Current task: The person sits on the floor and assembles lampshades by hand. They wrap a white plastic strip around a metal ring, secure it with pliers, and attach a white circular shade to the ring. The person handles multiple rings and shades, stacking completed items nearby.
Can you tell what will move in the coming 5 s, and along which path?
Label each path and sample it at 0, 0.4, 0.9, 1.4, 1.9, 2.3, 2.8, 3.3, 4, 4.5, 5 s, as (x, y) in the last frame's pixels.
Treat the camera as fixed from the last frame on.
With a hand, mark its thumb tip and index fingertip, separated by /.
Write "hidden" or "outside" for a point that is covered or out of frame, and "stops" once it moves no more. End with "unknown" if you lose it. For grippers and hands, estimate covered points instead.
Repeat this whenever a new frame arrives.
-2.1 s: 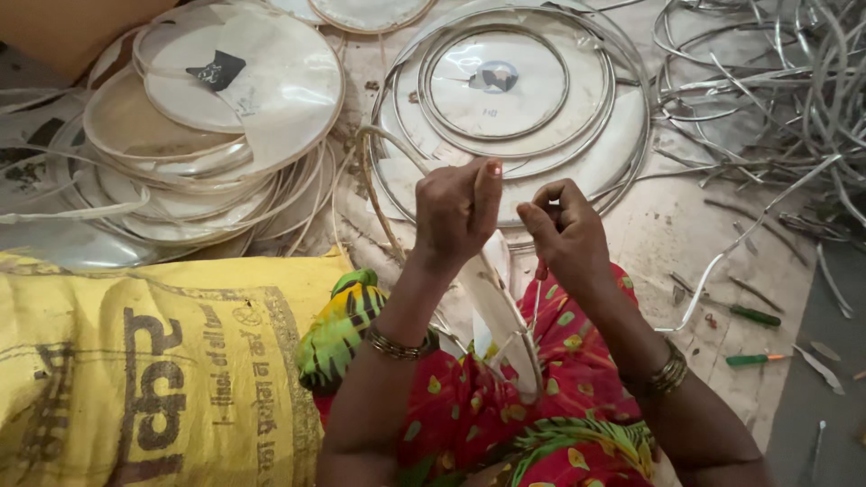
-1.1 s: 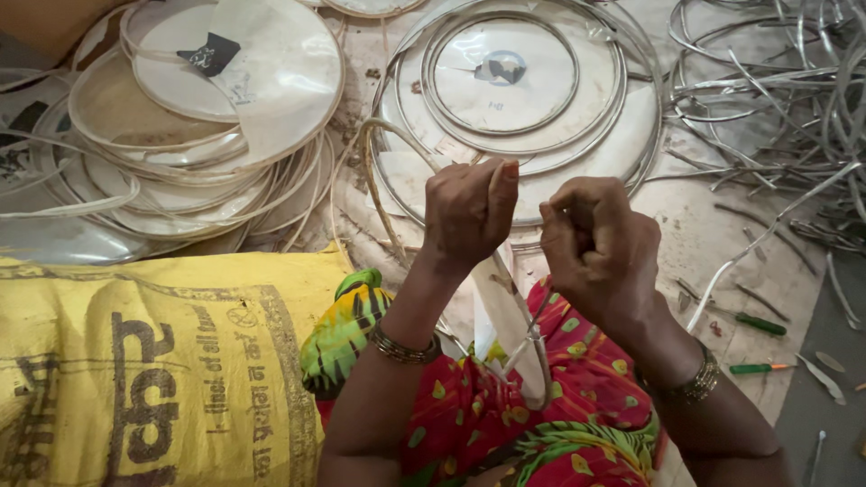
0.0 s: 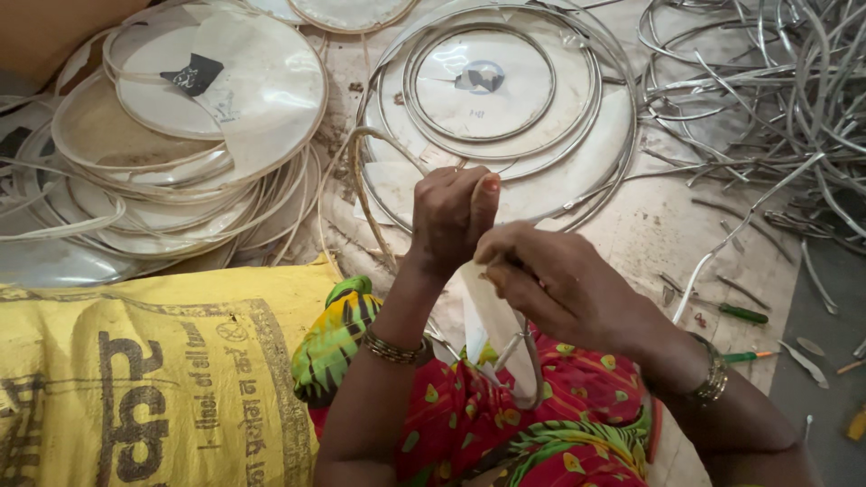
metal ring with torn white shade: (467, 273) (469, 274) (472, 276) (465, 277) (442, 271) (389, 278) (377, 278) (374, 187) (322, 167) (311, 179) (315, 202)
small red-handled screwdriver: (525, 325) (522, 318) (519, 313) (517, 310) (532, 256) (613, 291) (690, 375) (708, 380) stops
red-handled pliers: (655, 426) (655, 426) (655, 426) (655, 426) (655, 426) (655, 426) (655, 426) (725, 411) (649, 441) outside outside
left hand: (492, 175)/(484, 194) (495, 175)/(486, 195) (503, 173)/(494, 203) (477, 190)/(475, 228) (467, 185)/(449, 210) (341, 188)/(254, 152) (308, 214)/(276, 165) (327, 165)/(217, 70) (311, 157)/(254, 117) (275, 137)/(234, 109) (262, 154)/(217, 130)
right hand: (494, 273)/(486, 259) (488, 249)/(491, 229) (506, 279)/(502, 288) (484, 245)/(478, 247) (535, 198)/(524, 198) (628, 248)/(617, 253) (699, 380)/(699, 378) (637, 380)/(653, 383) (638, 373)/(653, 380) (697, 374)/(684, 359) (549, 399)/(507, 360)

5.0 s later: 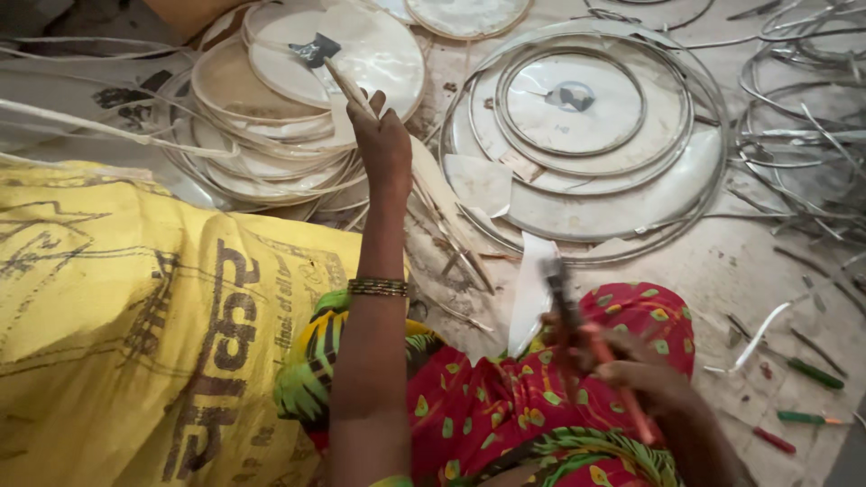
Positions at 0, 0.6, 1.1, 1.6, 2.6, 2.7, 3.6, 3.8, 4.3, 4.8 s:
metal ring with torn white shade: (417, 169) (411, 165) (415, 172) (427, 177) (406, 118) (390, 110) (386, 147) (384, 150) (382, 156) (404, 120)
red-handled pliers: (585, 338) (468, 277) (474, 300) (486, 316) (483, 241) (484, 260) (458, 308) (459, 306) (450, 291) (457, 253)
left hand: (388, 117)/(356, 92) (378, 113)/(348, 89) (386, 112)/(362, 91) (385, 131)/(374, 120) (421, 75)/(404, 71) (387, 64)/(375, 62) (360, 130)/(351, 117) (358, 132)/(346, 120) (355, 127)/(346, 115) (421, 112)/(384, 87)
right hand: (603, 377)/(560, 344) (504, 323)/(497, 326) (495, 343)/(487, 299) (471, 340)/(470, 321) (461, 260)/(451, 264) (468, 290)/(449, 282) (473, 339)/(441, 302) (476, 333)/(442, 297) (476, 321)/(434, 291) (461, 278)/(440, 279)

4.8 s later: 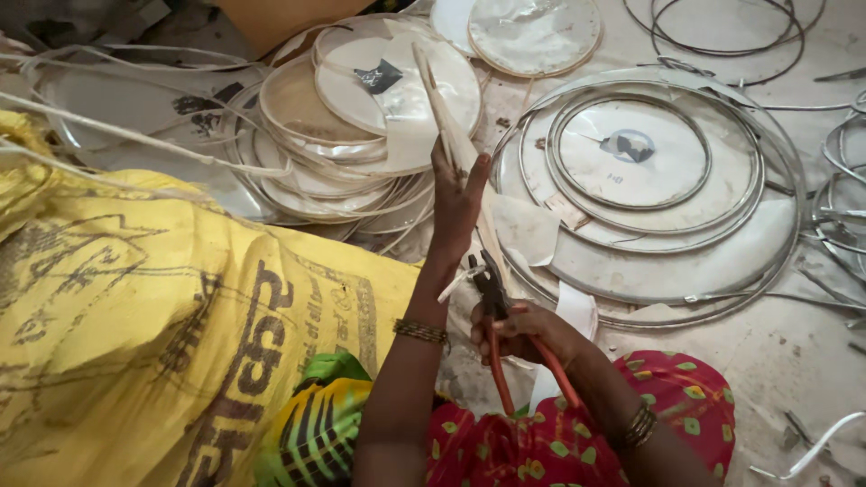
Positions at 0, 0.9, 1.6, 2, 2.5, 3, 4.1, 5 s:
metal ring with torn white shade: (463, 162) (469, 143) (460, 136) (468, 168) (468, 157) (471, 150) (470, 159) (452, 135)
red-handled pliers: (501, 318) (497, 297) (494, 338) (498, 315) (497, 285) (513, 316) (497, 297) (505, 331)
left hand: (480, 157)/(448, 129) (458, 118)/(444, 110) (456, 134)/(436, 111) (458, 144)/(428, 120) (453, 100)/(438, 86) (470, 85)/(457, 67) (460, 126)/(437, 107) (427, 77)/(403, 72)
right hand: (499, 326)/(477, 322) (493, 295)/(483, 296) (495, 364)/(468, 344) (498, 331)/(475, 306) (493, 296)/(479, 290) (511, 337)/(496, 320) (487, 301)/(468, 296) (501, 344)/(482, 333)

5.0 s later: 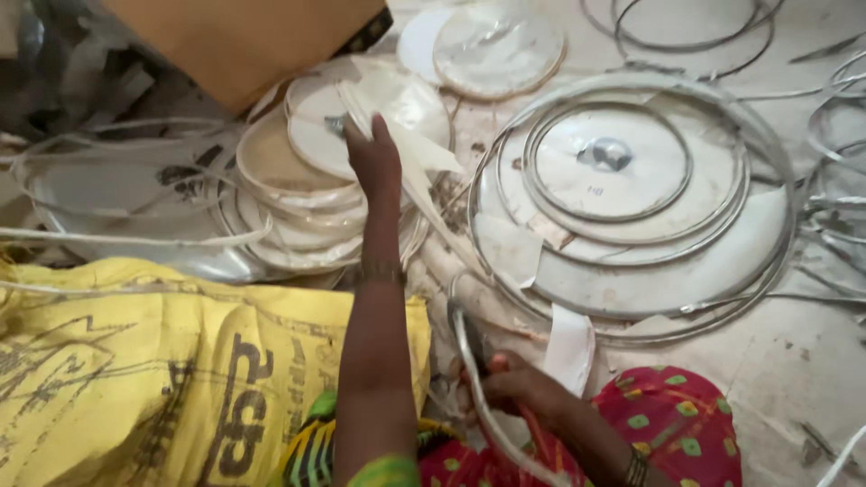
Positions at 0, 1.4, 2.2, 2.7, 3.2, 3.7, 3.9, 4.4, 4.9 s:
metal ring with torn white shade: (413, 169) (446, 172) (417, 192) (416, 203) (422, 206) (451, 187) (456, 201) (490, 253) (548, 268)
red-handled pliers: (487, 372) (495, 305) (475, 358) (468, 358) (511, 316) (504, 268) (485, 231) (471, 157) (551, 157)
left hand: (377, 118)/(353, 115) (420, 107)/(400, 101) (387, 160)/(378, 141) (376, 166)/(370, 148) (398, 142)/(353, 151) (430, 164)/(404, 128) (411, 191)/(384, 159) (377, 205)/(353, 174) (429, 212)/(422, 179)
right hand: (483, 388)/(464, 376) (488, 314)/(476, 309) (471, 387)/(462, 377) (471, 388)/(451, 366) (516, 349)/(475, 311) (492, 295)/(470, 255) (484, 266)/(463, 222) (465, 175)/(444, 144) (545, 165)/(501, 125)

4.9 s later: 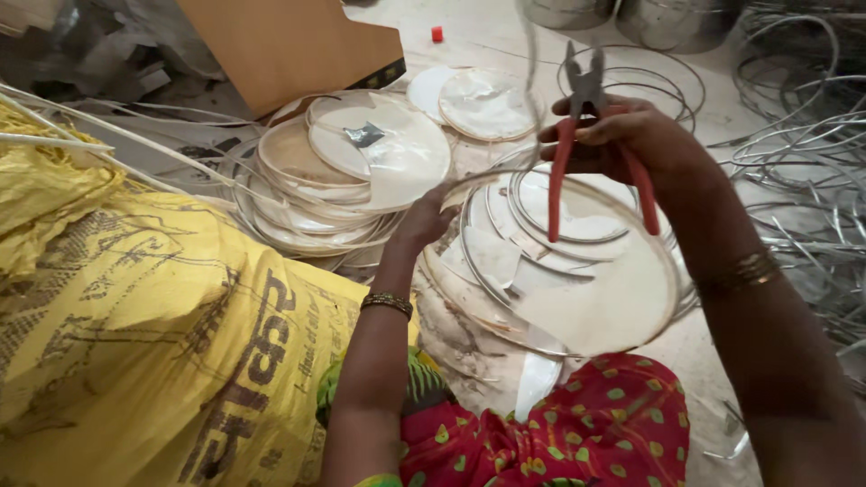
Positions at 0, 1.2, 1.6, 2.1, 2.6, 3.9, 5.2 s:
metal ring with torn white shade: (548, 260) (541, 232) (539, 223) (536, 243) (524, 256) (519, 259) (367, 49)
red-handled pliers: (590, 129) (626, 336) (643, 340) (644, 348) (622, 344) (618, 338) (590, 264)
left hand: (458, 206)/(455, 181) (476, 196)/(469, 182) (498, 198)/(493, 184) (547, 270)/(539, 264) (552, 333)/(542, 333) (560, 333)/(543, 338) (251, 156)/(296, 173)
right hand: (589, 129)/(558, 110) (628, 325)/(624, 324) (644, 325)/(646, 322) (639, 338)/(647, 338) (618, 337)/(630, 336) (613, 333)/(619, 332) (580, 259)/(583, 250)

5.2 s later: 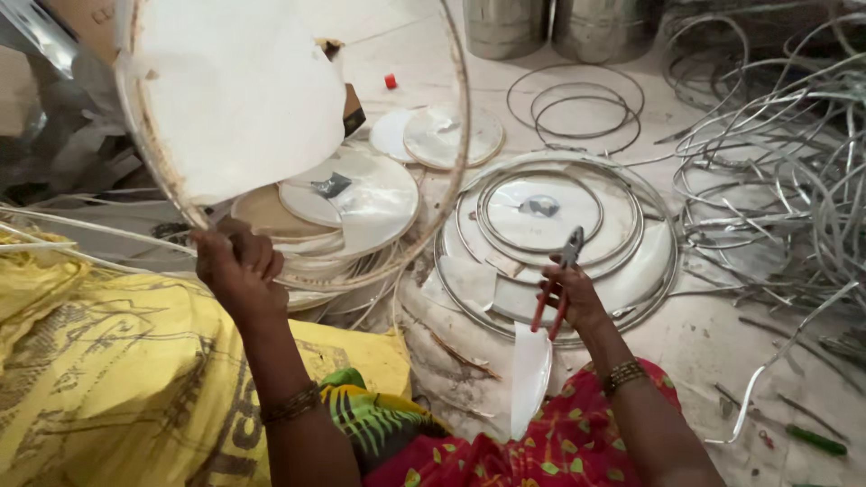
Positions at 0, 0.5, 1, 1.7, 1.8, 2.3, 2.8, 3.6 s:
metal ring with torn white shade: (291, 115) (324, 94) (404, 122) (500, 169) (502, 170) (514, 171) (469, 284) (484, 286)
red-handled pliers: (562, 273) (549, 189) (602, 203) (672, 239) (673, 240) (683, 242) (568, 300) (631, 298)
left hand: (190, 236)/(242, 243) (170, 255)/(218, 252) (247, 242)/(269, 234) (346, 279)/(346, 278) (347, 280)/(347, 279) (347, 274)/(354, 267) (356, 242)/(350, 241) (413, 220)/(419, 211)
right hand: (551, 269)/(553, 260) (538, 173)/(536, 172) (581, 196)/(590, 183) (659, 233)/(667, 226) (662, 233)/(671, 225) (677, 233)/(674, 241) (554, 300)/(556, 287) (610, 300)/(613, 285)

